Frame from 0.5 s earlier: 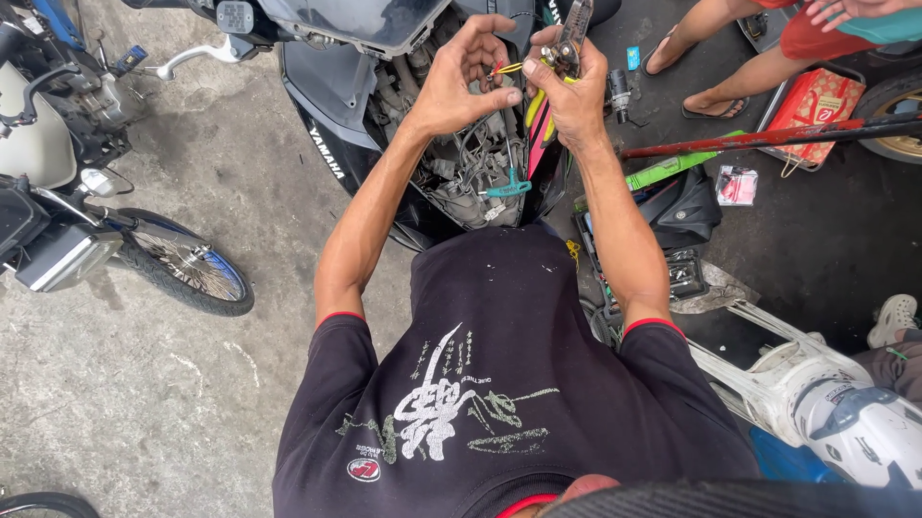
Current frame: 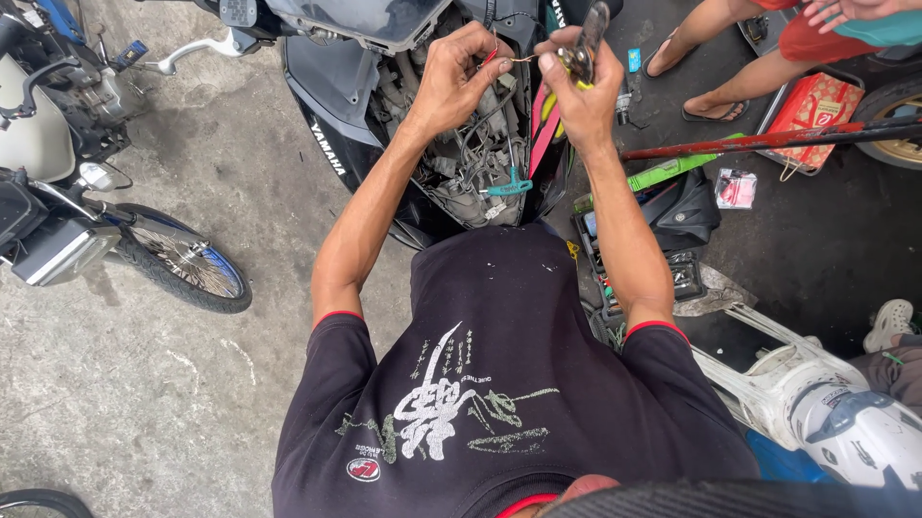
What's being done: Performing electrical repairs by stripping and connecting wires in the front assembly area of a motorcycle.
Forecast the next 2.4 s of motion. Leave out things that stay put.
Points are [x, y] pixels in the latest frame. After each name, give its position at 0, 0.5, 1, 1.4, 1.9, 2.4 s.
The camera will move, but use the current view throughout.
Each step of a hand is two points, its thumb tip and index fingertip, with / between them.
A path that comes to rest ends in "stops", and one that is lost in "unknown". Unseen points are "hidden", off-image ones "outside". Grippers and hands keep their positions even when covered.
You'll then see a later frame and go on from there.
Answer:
pliers with yellow and pink handles: [566, 82] [542, 84] [550, 103] [536, 102] [550, 100] [542, 104]
thin red and yellow wires: [510, 59] [497, 66] [489, 72] [499, 78] [489, 73] [496, 78]
left hand: [513, 60]/[504, 64] [509, 66]/[505, 69] [506, 74]/[506, 76] [510, 78]/[508, 80] [505, 69]/[503, 75] [516, 78]/[509, 80]
right hand: [545, 53]/[552, 40] [517, 68]/[519, 82] [509, 88]/[522, 64] [518, 73]/[518, 95] [528, 79]/[523, 70] [526, 70]/[526, 80]

